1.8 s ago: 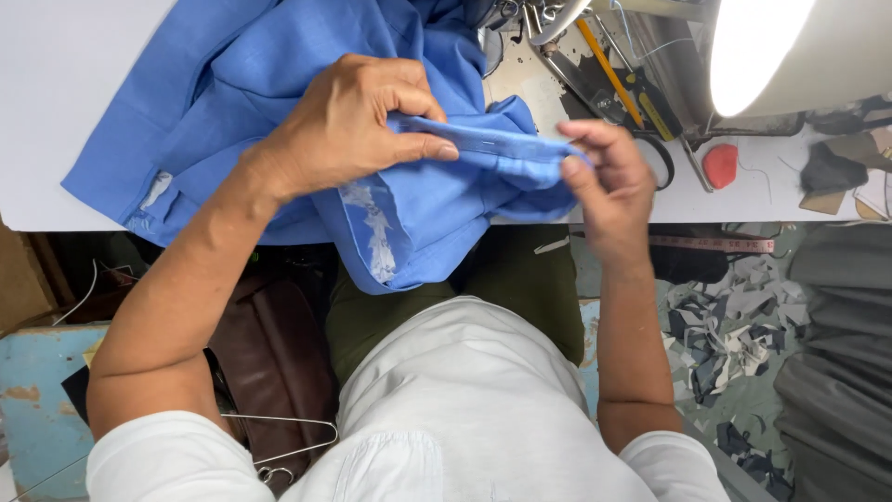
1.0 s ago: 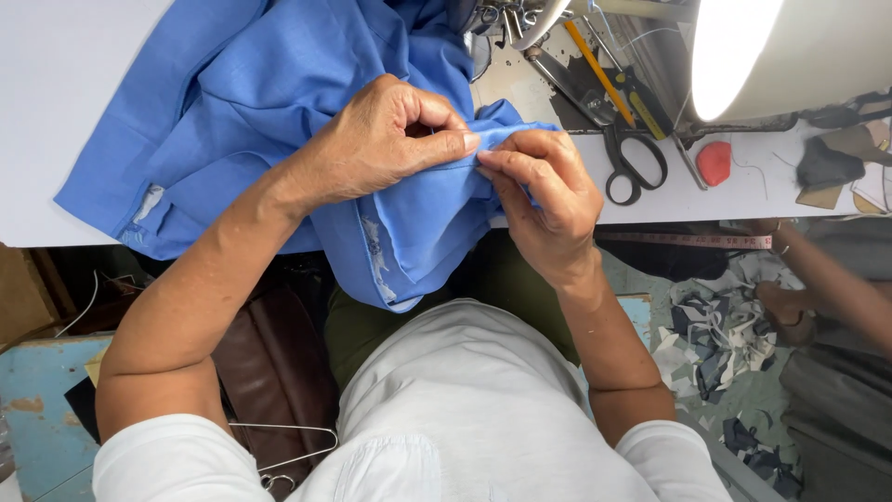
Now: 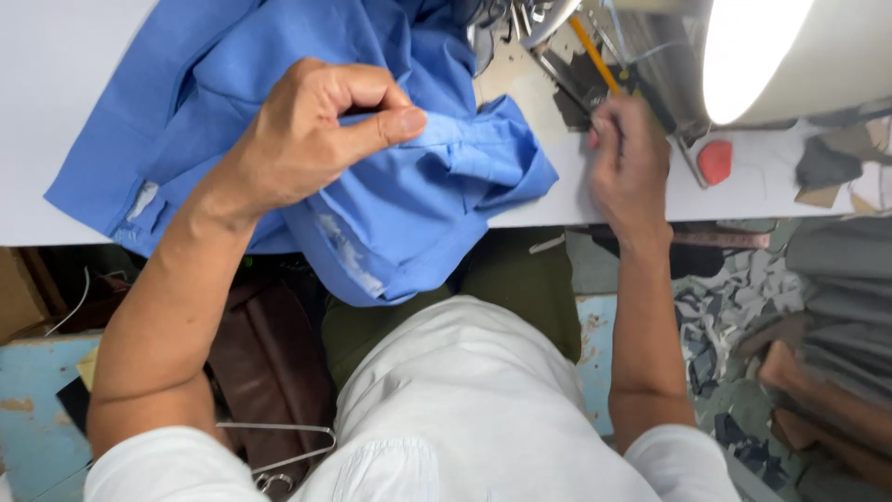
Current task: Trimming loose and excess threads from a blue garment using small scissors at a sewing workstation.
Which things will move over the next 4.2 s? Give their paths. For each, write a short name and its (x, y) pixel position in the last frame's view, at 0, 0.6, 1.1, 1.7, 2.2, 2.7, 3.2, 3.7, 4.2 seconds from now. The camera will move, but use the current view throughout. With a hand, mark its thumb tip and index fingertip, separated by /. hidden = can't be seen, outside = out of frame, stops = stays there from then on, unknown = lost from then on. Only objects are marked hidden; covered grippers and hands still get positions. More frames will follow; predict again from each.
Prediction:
blue garment: (334, 139) (305, 129) (297, 125) (297, 135) (352, 155) (350, 130) (362, 116) (354, 128) (353, 135)
left hand: (424, 120)/(398, 146) (461, 139)/(490, 115) (435, 125)/(466, 109) (457, 140)/(493, 124) (340, 25)/(296, 76) outside (379, 116)/(384, 114) (368, 191)/(382, 200) (329, 183)/(381, 203)
right hand: (609, 124)/(598, 130) (461, 162)/(469, 161) (560, 159)/(549, 166) (488, 182)/(489, 188) (509, 180)/(534, 125) (595, 120)/(581, 122) (481, 164)/(472, 145) (487, 226)/(501, 172) (435, 174)/(439, 175)

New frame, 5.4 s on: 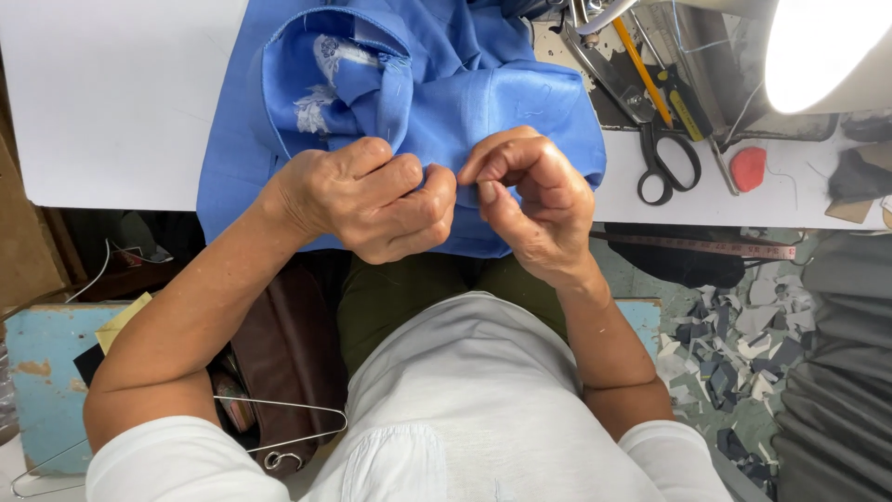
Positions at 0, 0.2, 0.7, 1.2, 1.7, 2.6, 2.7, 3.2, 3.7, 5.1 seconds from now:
left hand: (414, 174)/(426, 199) (384, 143)/(396, 164) (411, 114)/(442, 119) (387, 86)/(436, 92) (441, 100)/(433, 101) (487, 116)/(491, 94) (489, 117)/(492, 95) (475, 118)/(478, 101) (458, 123)/(457, 104) (466, 117)/(467, 104)
right hand: (480, 182)/(487, 184) (496, 179)/(501, 176) (502, 162)/(497, 147) (465, 199)/(501, 149) (570, 159)/(559, 176) (484, 136)/(483, 135) (484, 135)/(484, 134) (536, 138)/(538, 143) (607, 132)/(605, 133) (478, 153)/(480, 151)

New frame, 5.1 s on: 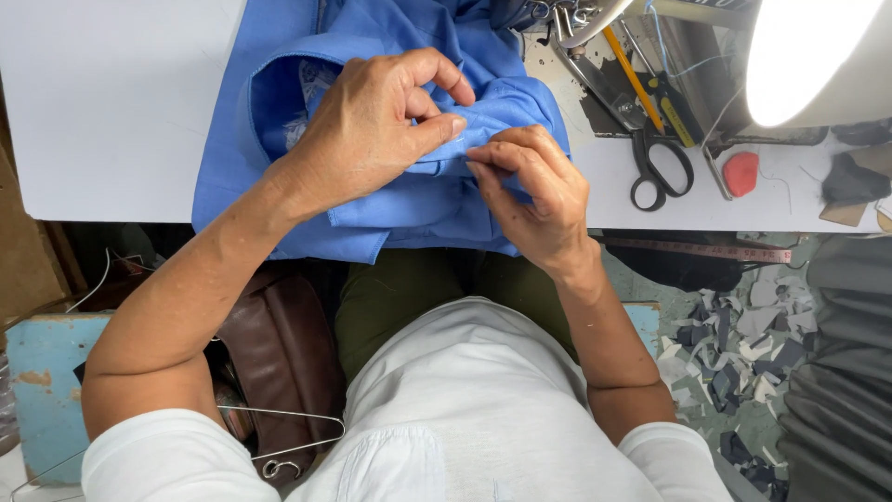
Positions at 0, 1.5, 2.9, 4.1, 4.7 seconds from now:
blue garment: (387, 132) (392, 135) (406, 124) stops
left hand: (460, 123)/(461, 110) (481, 138)/(490, 135) (477, 139)/(487, 161) (483, 243)/(484, 218) (482, 233)/(480, 216)
right hand: (473, 158)/(475, 156) (490, 168)/(498, 155) (579, 159)/(575, 160) (548, 192)/(553, 196) (526, 194)/(534, 203)

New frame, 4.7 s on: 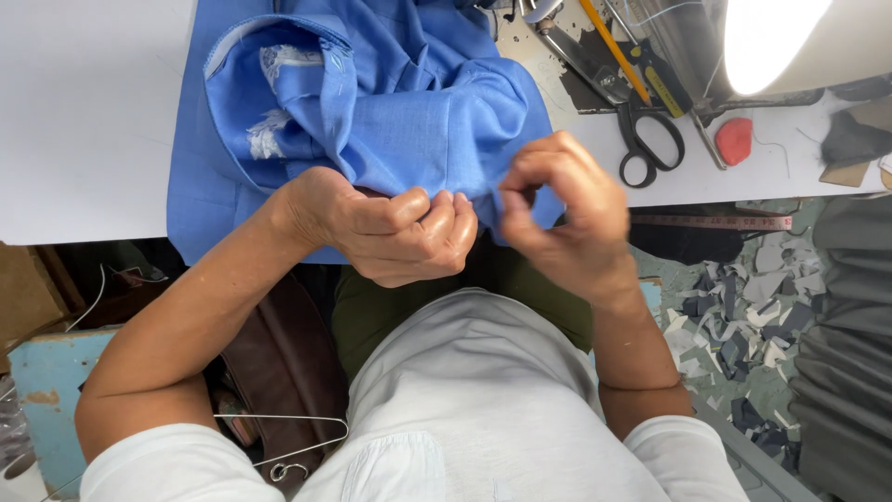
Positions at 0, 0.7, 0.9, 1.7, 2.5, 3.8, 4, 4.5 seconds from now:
blue garment: (369, 123) (366, 126) (363, 130) (365, 119) (355, 115) (386, 129) stops
left hand: (456, 228)/(455, 209) (444, 209)/(462, 206) (423, 191)/(466, 205) (427, 186)/(422, 191) (400, 150)/(392, 158) (452, 155)/(473, 95) (457, 137)/(477, 89) (458, 117)/(471, 86)
right hand: (503, 181)/(512, 190) (496, 187)/(503, 181) (497, 185)/(499, 192) (518, 194)/(505, 143) (477, 186)/(479, 200) (487, 142)/(495, 132) (463, 146)/(474, 142) (483, 159)/(492, 161)

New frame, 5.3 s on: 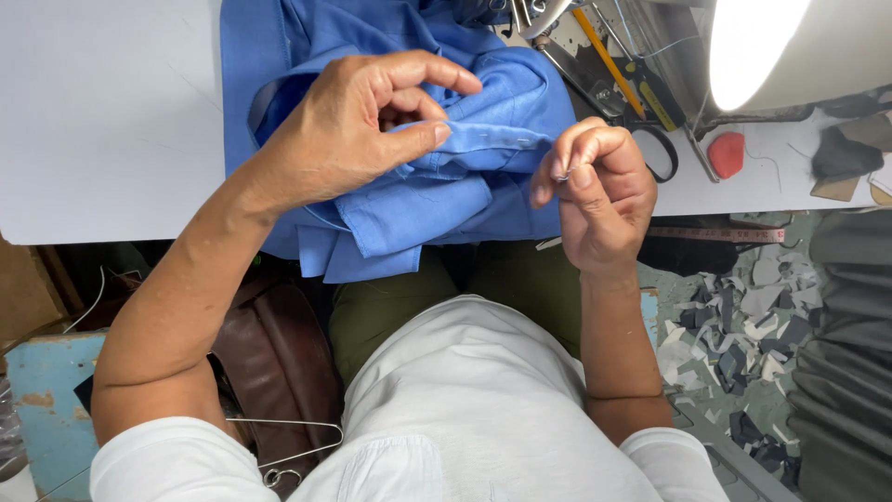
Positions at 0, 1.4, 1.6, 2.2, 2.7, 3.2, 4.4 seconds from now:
left hand: (449, 133)/(483, 101) (425, 152)/(471, 156) (398, 137)/(447, 140) (435, 149)/(476, 143) (460, 206)/(470, 210) (446, 217)/(458, 215) (473, 156)/(464, 124)
right hand: (573, 164)/(570, 167) (524, 160)/(531, 158) (583, 141)/(586, 139) (489, 159)/(507, 132) (498, 200)/(503, 191) (496, 205)/(506, 191) (493, 166)/(494, 167)

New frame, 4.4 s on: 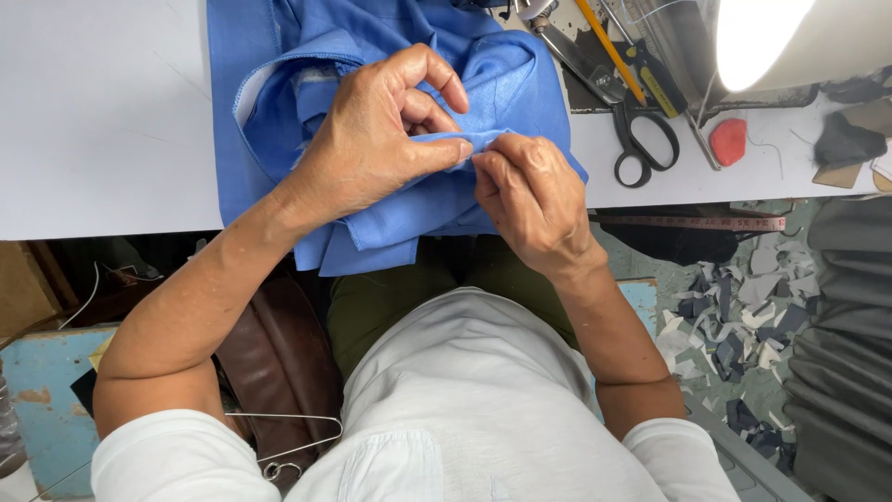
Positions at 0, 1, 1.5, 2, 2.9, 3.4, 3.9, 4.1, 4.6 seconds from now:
left hand: (467, 146)/(456, 113) (473, 171)/(448, 148) (469, 208)/(470, 214) (445, 194)/(480, 208) (443, 181)/(471, 205) (461, 171)/(462, 180) (436, 110)/(450, 128) (416, 133)/(422, 146) (449, 151)/(429, 180)
right hand: (487, 156)/(488, 158) (510, 159)/(523, 138) (501, 197)/(508, 185) (494, 181)/(491, 182) (487, 201)/(504, 170) (502, 180)/(501, 192) (473, 198)/(478, 172) (505, 185)/(495, 181) (525, 157)/(528, 142)

